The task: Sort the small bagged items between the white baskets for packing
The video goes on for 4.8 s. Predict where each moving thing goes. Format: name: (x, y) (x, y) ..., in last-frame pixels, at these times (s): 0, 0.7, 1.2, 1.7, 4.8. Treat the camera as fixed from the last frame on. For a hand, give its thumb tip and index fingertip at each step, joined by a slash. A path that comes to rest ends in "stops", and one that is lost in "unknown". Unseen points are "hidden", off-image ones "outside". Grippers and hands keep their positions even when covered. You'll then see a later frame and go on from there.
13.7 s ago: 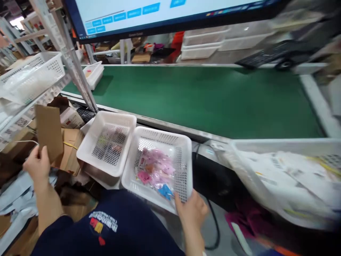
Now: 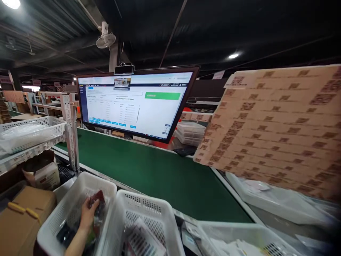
bagged red-brown item: (97, 198) outside outside hidden hidden
bagged lime-green item: hidden (89, 231) (73, 201) outside outside
bagged black item: (66, 233) (66, 233) (66, 233) (78, 232) outside
left hand: (101, 200)/(101, 199) (83, 240)/(89, 228) (78, 202)/(77, 201) (97, 230)/(102, 210) (95, 240)/(94, 234)

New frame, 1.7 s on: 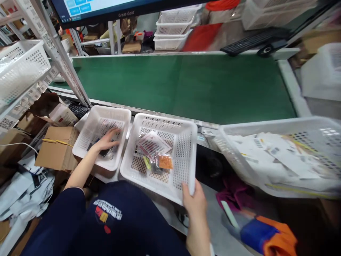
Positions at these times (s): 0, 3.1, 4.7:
bagged black item: (103, 150) (164, 173) (164, 173)
left hand: (119, 146)/(121, 134) (118, 152)/(117, 148) (103, 141)/(96, 130)
right hand: (182, 182)/(187, 176) (185, 182)/(186, 176) (212, 196)/(204, 189)

